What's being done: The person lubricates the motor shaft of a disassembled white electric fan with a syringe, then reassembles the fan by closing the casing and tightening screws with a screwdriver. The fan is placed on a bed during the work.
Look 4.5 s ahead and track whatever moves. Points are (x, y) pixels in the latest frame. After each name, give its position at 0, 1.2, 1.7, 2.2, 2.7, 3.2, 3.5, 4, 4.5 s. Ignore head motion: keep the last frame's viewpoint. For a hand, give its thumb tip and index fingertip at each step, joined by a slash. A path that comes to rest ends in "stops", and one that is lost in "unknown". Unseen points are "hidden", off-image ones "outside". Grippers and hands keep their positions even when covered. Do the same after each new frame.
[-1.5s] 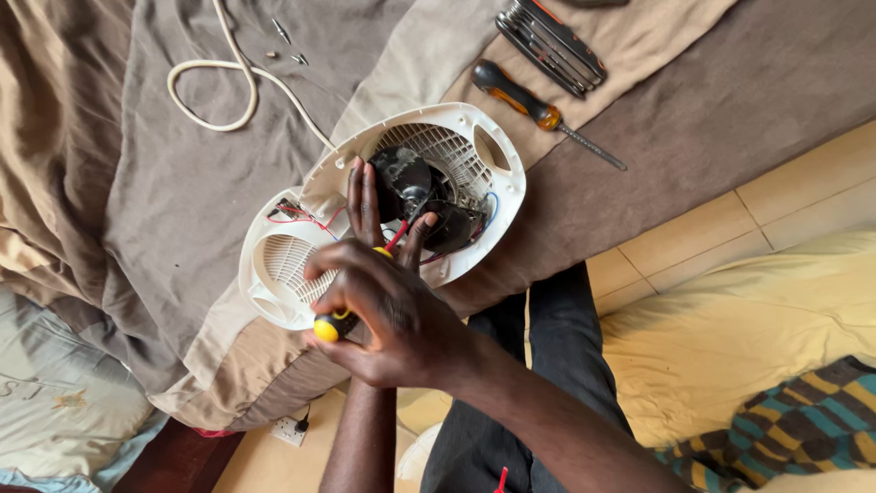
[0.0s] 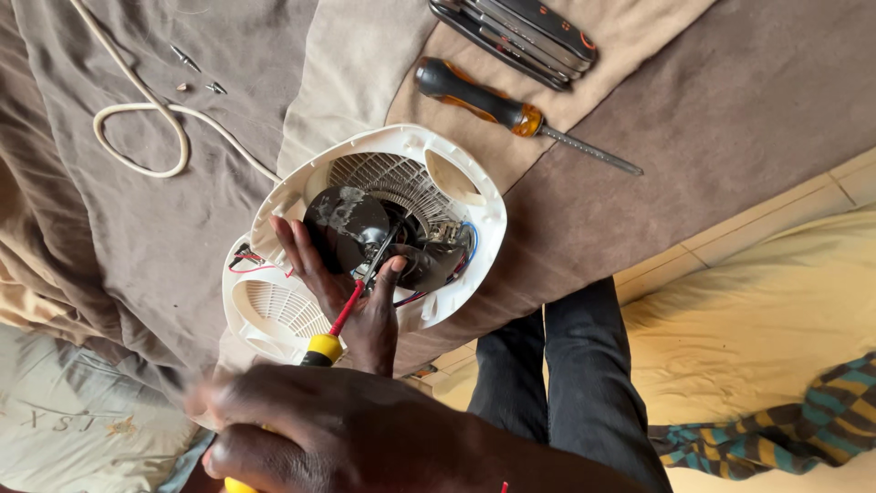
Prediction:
yellow and black screwdriver with red shaft: (324, 348) (322, 340) (307, 337) (294, 337) (307, 318) (290, 321) (330, 325) (330, 321) (289, 330)
left hand: (408, 259)/(294, 224) (406, 252)/(294, 222) (407, 254)/(310, 226) (409, 255)/(315, 226) (407, 255)/(313, 227) (407, 251)/(314, 225) (413, 254)/(321, 223) (412, 249)/(319, 220) (406, 250)/(310, 223)
right hand: outside/(175, 434) (283, 413)/(264, 417) (268, 401)/(252, 390) (250, 436)/(255, 374) (261, 437)/(300, 365) (252, 378)/(283, 361) (319, 454)/(297, 423) (315, 444)/(284, 415) (260, 446)/(233, 416)

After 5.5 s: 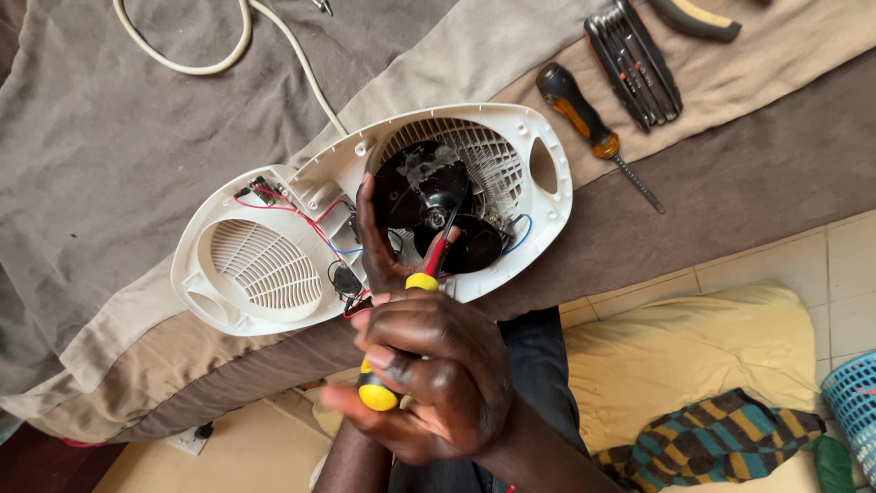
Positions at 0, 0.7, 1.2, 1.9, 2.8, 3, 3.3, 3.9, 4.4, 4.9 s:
yellow and black screwdriver with red shaft: (422, 283) (420, 318) (434, 273) (540, 179) (512, 230) (463, 248) (549, 201) (541, 205) (561, 203) (558, 222)
black fan blade: (435, 212) (457, 205) (477, 163) (512, 104) (513, 121) (513, 121) (513, 121) (477, 130) (493, 134) (473, 175)
left hand: (460, 228)/(365, 181) (457, 239)/(368, 206) (451, 229)/(398, 221) (471, 195)/(418, 186) (525, 189)/(563, 203) (543, 163)/(577, 161) (497, 170)/(512, 166) (493, 153)/(508, 167) (503, 150)/(514, 163) (518, 167)/(539, 170)
right hand: (332, 399)/(388, 362) (439, 363)/(426, 309) (475, 275)/(481, 248) (586, 173)/(606, 153) (523, 252)/(563, 228) (533, 275)/(488, 231) (567, 202)/(573, 195) (556, 198)/(575, 145) (556, 198)/(578, 204) (564, 197)/(579, 197)

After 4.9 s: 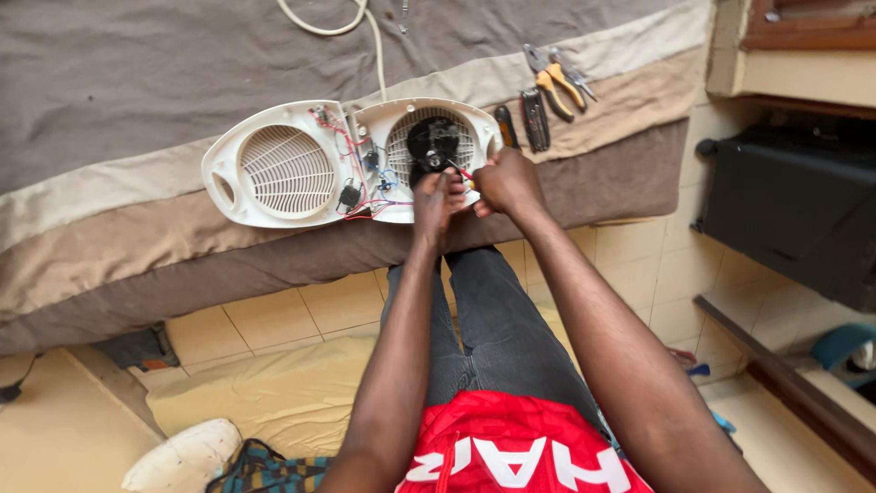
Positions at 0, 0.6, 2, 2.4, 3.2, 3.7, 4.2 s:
yellow and black screwdriver with red shaft: (475, 181) (475, 186) (576, 156) stops
clear plastic syringe: (572, 74) (572, 74) (572, 74) (572, 74) (524, 112) (485, 143) (478, 159)
left hand: (448, 169)/(457, 177) (456, 173)/(463, 175) (360, 379)/(372, 391) (393, 245)/(379, 249) (432, 167)/(391, 120) (431, 163)/(392, 118) (429, 170)/(400, 116)
right hand: (478, 173)/(483, 179) (467, 209)/(488, 165) (542, 271)/(551, 268) (537, 119)/(540, 122) unknown

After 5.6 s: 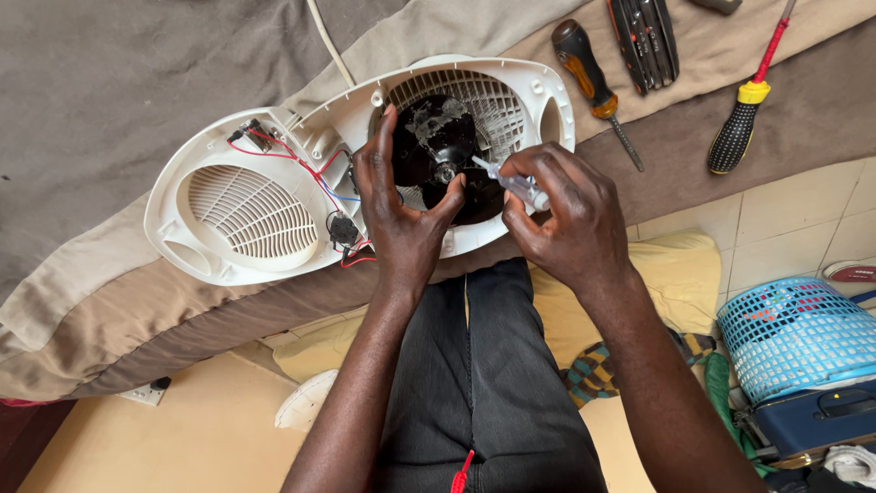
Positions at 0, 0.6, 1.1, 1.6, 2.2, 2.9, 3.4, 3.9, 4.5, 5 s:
clear plastic syringe: (520, 185) (481, 175) (475, 162) hidden hidden hidden (505, 152) (549, 193) (474, 166) (487, 153)
left hand: (461, 182)/(389, 109) (462, 180)/(389, 106) (467, 179)/(391, 103) (461, 179)/(389, 119) (468, 182)/(387, 120) (459, 174)/(377, 117) (454, 190)/(364, 133) (450, 218)/(412, 191) (468, 201)/(412, 184) (456, 183)/(395, 166)
right hand: (513, 194)/(514, 173) (474, 180)/(494, 184) (490, 181)/(498, 181) (485, 181)/(479, 168) (476, 162)/(476, 151) (471, 169)/(481, 164) (496, 159)/(511, 149) (505, 216)/(516, 195) (430, 205)/(433, 195) (447, 198)/(445, 190)

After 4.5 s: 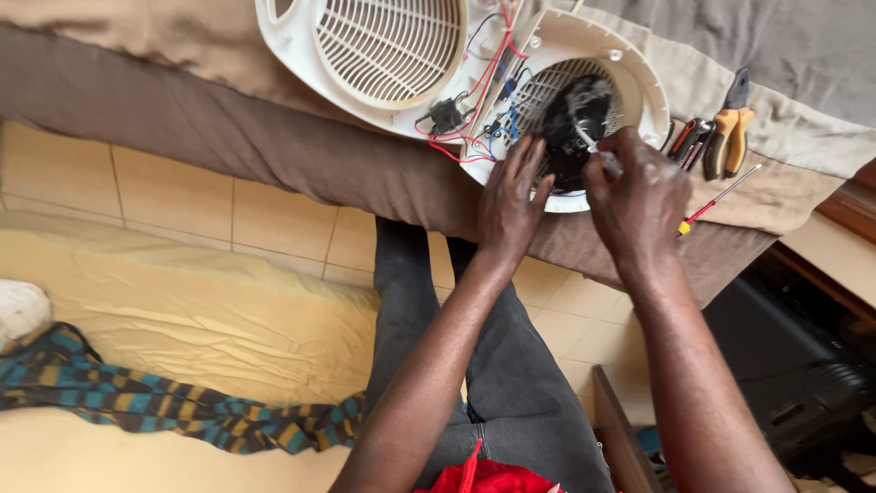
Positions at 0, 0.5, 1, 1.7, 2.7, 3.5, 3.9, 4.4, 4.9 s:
clear plastic syringe: (604, 156) (596, 157) (588, 148) (580, 139) hidden hidden (595, 144) (586, 136) (583, 163)
black fan blade: (575, 133) (587, 132) (586, 131) (591, 126) (599, 123) (596, 124) (592, 128) stops
left hand: (552, 178)/(539, 133) (567, 158)/(546, 109) (565, 157)/(553, 132) stops
right hand: (602, 152)/(608, 148) (593, 159)/(602, 152) (587, 154)/(594, 147) (590, 152)/(597, 141) (593, 134)/(589, 151) (591, 136)/(593, 152) (596, 149)/(616, 147) (588, 144)/(600, 157) (588, 135)/(593, 142)

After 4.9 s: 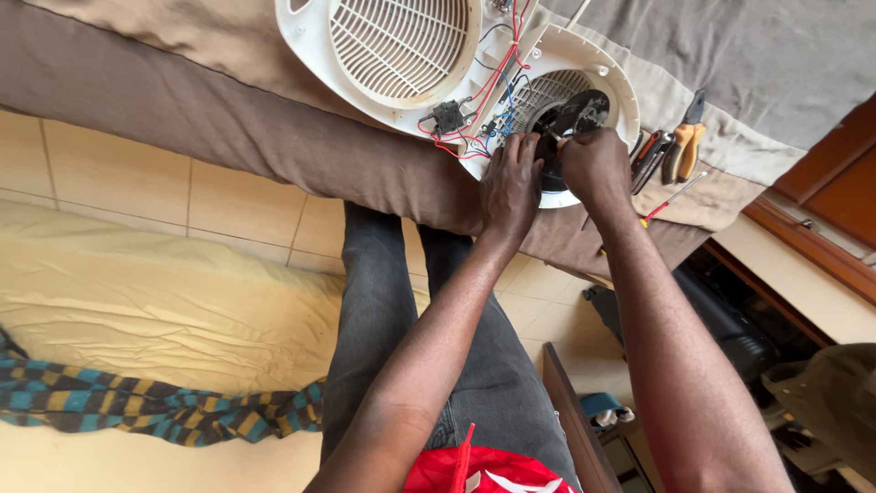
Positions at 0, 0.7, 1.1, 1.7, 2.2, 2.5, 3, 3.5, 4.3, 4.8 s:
clear plastic syringe: (562, 169) (557, 204) (555, 194) (542, 200) (545, 159) (546, 159) (543, 160) (533, 157) (592, 123) (581, 99)
black fan blade: (567, 134) (581, 153) stops
left hand: (542, 163)/(534, 135) (490, 165)/(501, 146) (503, 143)/(508, 129) (500, 133)/(501, 112) (497, 128)/(494, 104) (497, 132)/(493, 108) (498, 132)/(492, 109) (498, 135)/(494, 121) (509, 131)/(537, 89) (509, 140)/(520, 95)
right hand: (567, 143)/(570, 150) (556, 208)/(562, 200) (552, 192)/(560, 187) (537, 182)/(540, 180) (541, 152)/(547, 151) (542, 152)/(548, 150) (538, 153)/(545, 151) (531, 147)/(539, 145) (585, 118)/(587, 114) (595, 95)/(590, 99)

